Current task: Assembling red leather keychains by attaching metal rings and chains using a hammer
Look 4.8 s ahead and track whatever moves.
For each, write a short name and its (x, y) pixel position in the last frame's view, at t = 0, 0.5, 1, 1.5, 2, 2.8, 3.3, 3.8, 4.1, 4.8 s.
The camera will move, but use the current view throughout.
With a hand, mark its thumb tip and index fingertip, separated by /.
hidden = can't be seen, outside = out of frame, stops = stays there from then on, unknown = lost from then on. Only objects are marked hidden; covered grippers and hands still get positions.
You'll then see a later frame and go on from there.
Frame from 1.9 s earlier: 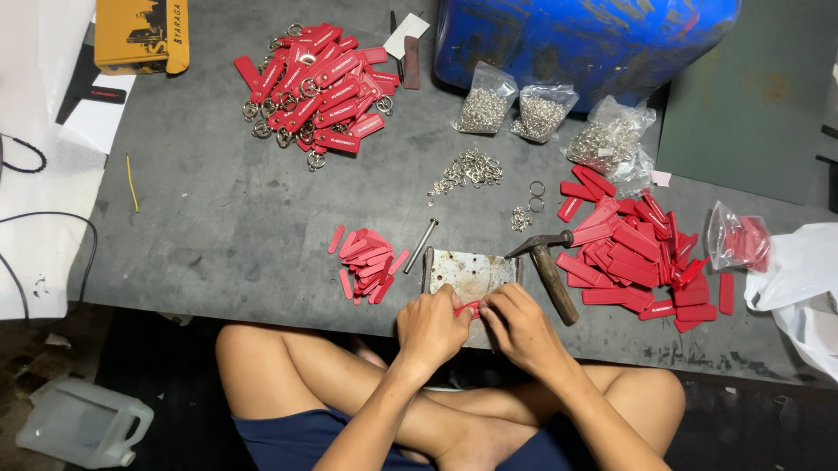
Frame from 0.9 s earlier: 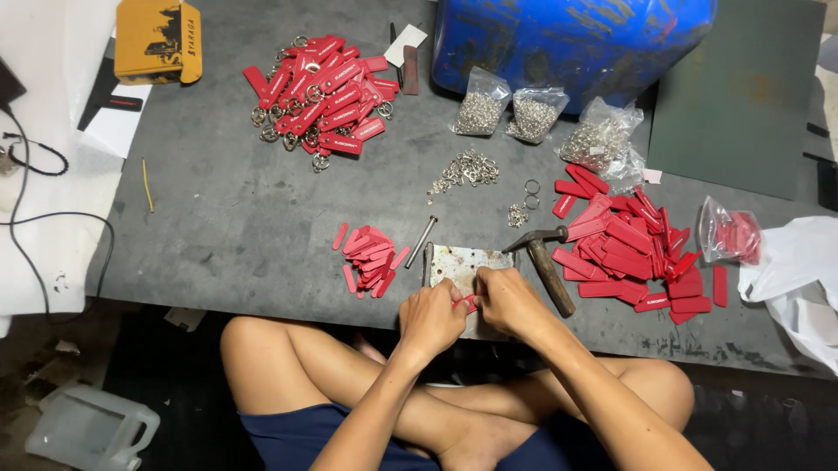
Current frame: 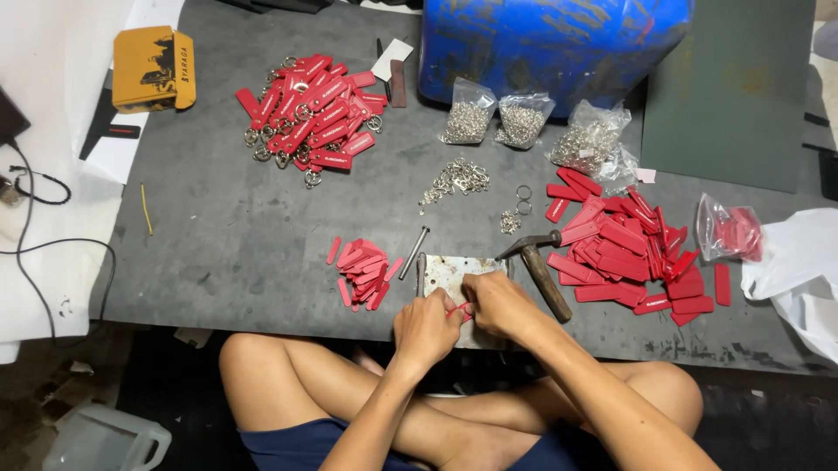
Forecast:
steel rivet punch: (414, 253) (414, 253) (414, 253) (414, 253) (411, 243) (458, 284) (468, 294) stops
wooden-handled hammer: (541, 272) (541, 272) (541, 272) (541, 272) (541, 272) (541, 272) (541, 272) (549, 267) (514, 323) (540, 285)
left hand: (457, 313)/(449, 316) (457, 319)/(452, 317) (466, 315)/(467, 306) (465, 317)/(462, 308) (406, 255)/(399, 250) (463, 293)/(468, 292) (460, 294)/(475, 294) (458, 295)/(470, 293) (453, 304)/(470, 289) (460, 303)/(468, 292)
right hand: (468, 309)/(475, 306) (488, 311)/(490, 308) (483, 314)/(480, 302) (477, 317)/(478, 303) (468, 315)/(470, 300) (466, 308)/(468, 294) (469, 311)/(468, 288) (545, 279)/(557, 278) (524, 351)/(539, 328) (532, 316)/(537, 320)

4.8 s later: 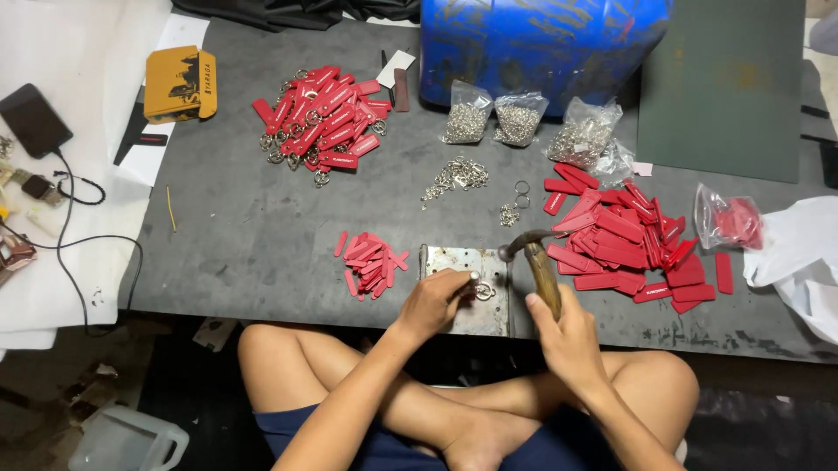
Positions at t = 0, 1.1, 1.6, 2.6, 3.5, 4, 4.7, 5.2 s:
red leather keychain with ring and clasp: (474, 290) (477, 301) stops
steel rivet punch: (473, 279) (422, 248) stops
left hand: (466, 292)/(473, 280) (474, 307)/(471, 295) (473, 306)/(470, 309) (474, 305)/(479, 307) (469, 305)/(468, 313) (473, 305)/(471, 306) (471, 304)/(475, 284) (447, 301)/(451, 289)
right hand: (535, 303)/(541, 307) (485, 302)/(487, 300) (486, 295)/(479, 298) (494, 295)/(478, 294) (504, 288)/(492, 280) (485, 301)/(478, 301) (480, 321)/(489, 290) (499, 310)/(495, 300)

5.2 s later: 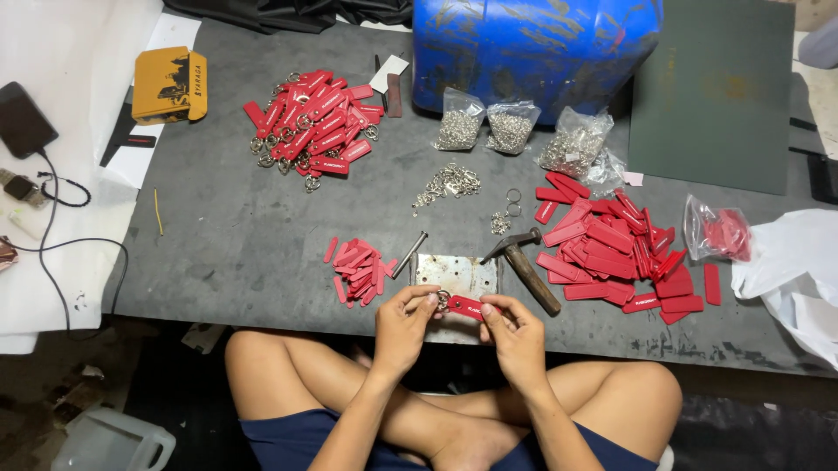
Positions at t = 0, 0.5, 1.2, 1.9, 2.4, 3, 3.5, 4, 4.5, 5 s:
red leather keychain with ring and clasp: (461, 306) (436, 280) hidden hidden hidden hidden hidden hidden hidden hidden
red leather tag with white lettering: hidden hidden hidden hidden hidden (498, 307) (454, 282) stops
narrow red leather strip: hidden hidden hidden hidden hidden hidden hidden (378, 261) (399, 283) (425, 276)
left hand: (434, 303)/(438, 291) (397, 288)/(396, 283) (318, 212)/(317, 197) (465, 298)/(473, 284) (470, 299)/(477, 288) (480, 328)/(489, 301) (386, 268)/(375, 251) (388, 261)/(385, 255) (390, 278)/(390, 272) (361, 259)/(364, 248)
right hand: (486, 312)/(482, 302) (462, 285)/(463, 268) (401, 173)/(397, 162) (499, 324)/(494, 311) (569, 292)/(610, 284) (489, 310)/(497, 296) (457, 298)/(454, 286) (453, 308)/(450, 295) (403, 291)/(401, 284) (431, 276)/(421, 274)

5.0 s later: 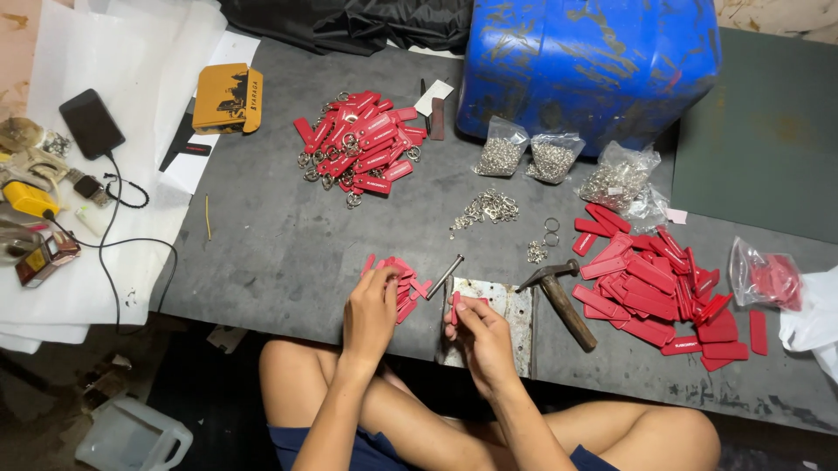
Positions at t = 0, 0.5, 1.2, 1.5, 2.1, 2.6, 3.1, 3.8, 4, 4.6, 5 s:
red leather tag with white lettering: (482, 306) (482, 306) (482, 306) (482, 306) (482, 306) (482, 306) (482, 306) (482, 306) (482, 306) (479, 310) (498, 324)
narrow red leather strip: (456, 307) (464, 326) (486, 346) (490, 356) (495, 355) (491, 359) (500, 362) (493, 358) (494, 356) (509, 344) (500, 358)
left hand: (393, 285)/(397, 274) (456, 324)/(459, 320) (477, 352)/(480, 347) (486, 359)/(494, 361) (483, 355)/(489, 357) (469, 355)/(472, 357) (490, 361)/(491, 357) (489, 363)/(492, 360) (487, 359)/(490, 355) (487, 317)/(470, 305) (492, 324)/(493, 322)
right hand: (462, 308)/(451, 304) (475, 333)/(464, 326) (492, 359)/(483, 356) (493, 353)/(498, 349) (507, 361)/(503, 354) (514, 365)/(506, 362) (510, 360)/(502, 366) (499, 363)/(499, 358) (504, 369)/(502, 354) (526, 347)/(522, 345) (513, 355)/(510, 342)

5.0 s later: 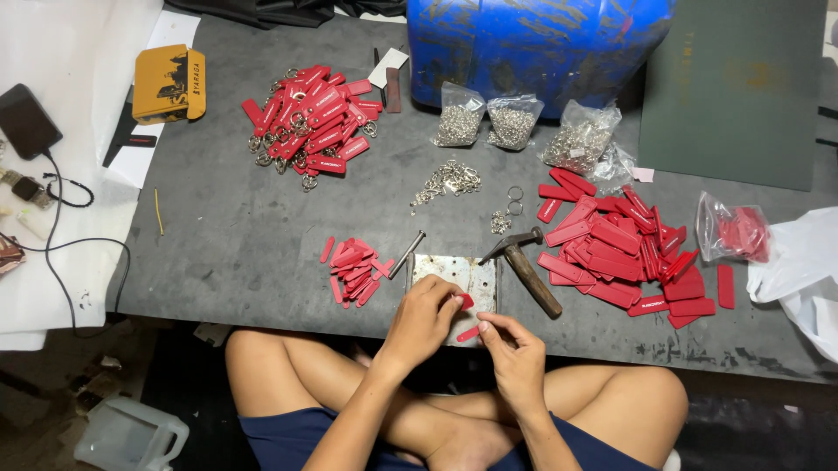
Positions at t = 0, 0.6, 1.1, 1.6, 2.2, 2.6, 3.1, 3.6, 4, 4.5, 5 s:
red leather tag with white lettering: (462, 301) (449, 315) (443, 315) (443, 314) (438, 312) (435, 300) stops
narrow red leather strip: (470, 334) (471, 309) (474, 304) (473, 304) (468, 301) (461, 287) (464, 290) (463, 289) (457, 281) (462, 282) (464, 285)
small silver rivet: hidden hidden hidden hidden hidden hidden hidden (503, 234) (475, 291) (452, 292) hidden
left hand: (456, 301)/(459, 299) (451, 320)/(456, 306) (450, 320)/(453, 307) (451, 319)/(454, 309) (444, 317)/(449, 307) (444, 302)/(450, 293) (445, 304)/(448, 294) (443, 303)/(445, 294) (439, 297)/(440, 288) (444, 297)/(444, 289) (442, 300)/(451, 293)
right hand: (482, 331)/(480, 318) (481, 307)/(485, 296) (471, 312)/(478, 287) (469, 312)/(476, 287) (482, 302)/(485, 284) (496, 283)/(496, 272) (498, 231)/(502, 225) (509, 234)/(503, 232) (482, 293)/(474, 293) (453, 301)/(452, 294) (457, 294)/(478, 279)

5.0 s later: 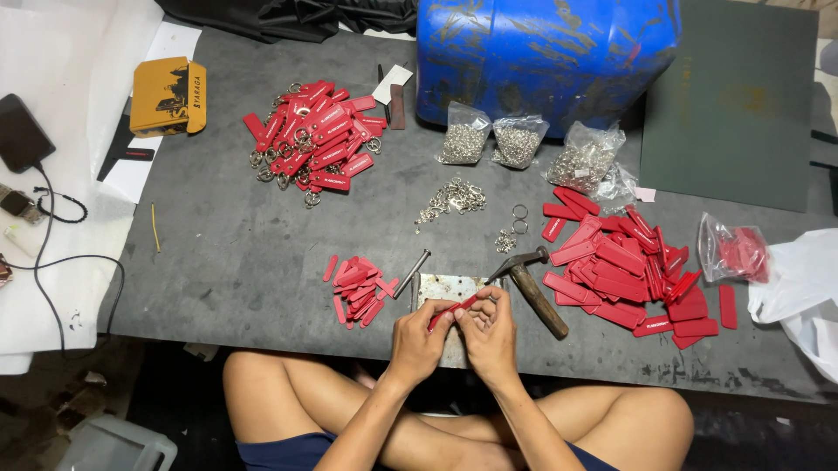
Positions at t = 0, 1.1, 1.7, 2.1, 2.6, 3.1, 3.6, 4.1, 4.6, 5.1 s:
silver key ring: (519, 225) (519, 225) (519, 236) (497, 263) (456, 302) (443, 298) (440, 295) (445, 302) hidden hidden
silver swivel clasp: hidden hidden hidden hidden hidden hidden (455, 226) (487, 295) (478, 301) (464, 310)
right hand: (459, 311)/(480, 295) (508, 295)/(504, 282) (518, 245)/(517, 232) (505, 264)/(499, 257) (472, 303)/(463, 295) (453, 231)/(451, 218) (461, 224)/(465, 223) (496, 300)/(480, 281) (486, 305)/(480, 291) (470, 310)/(464, 290)

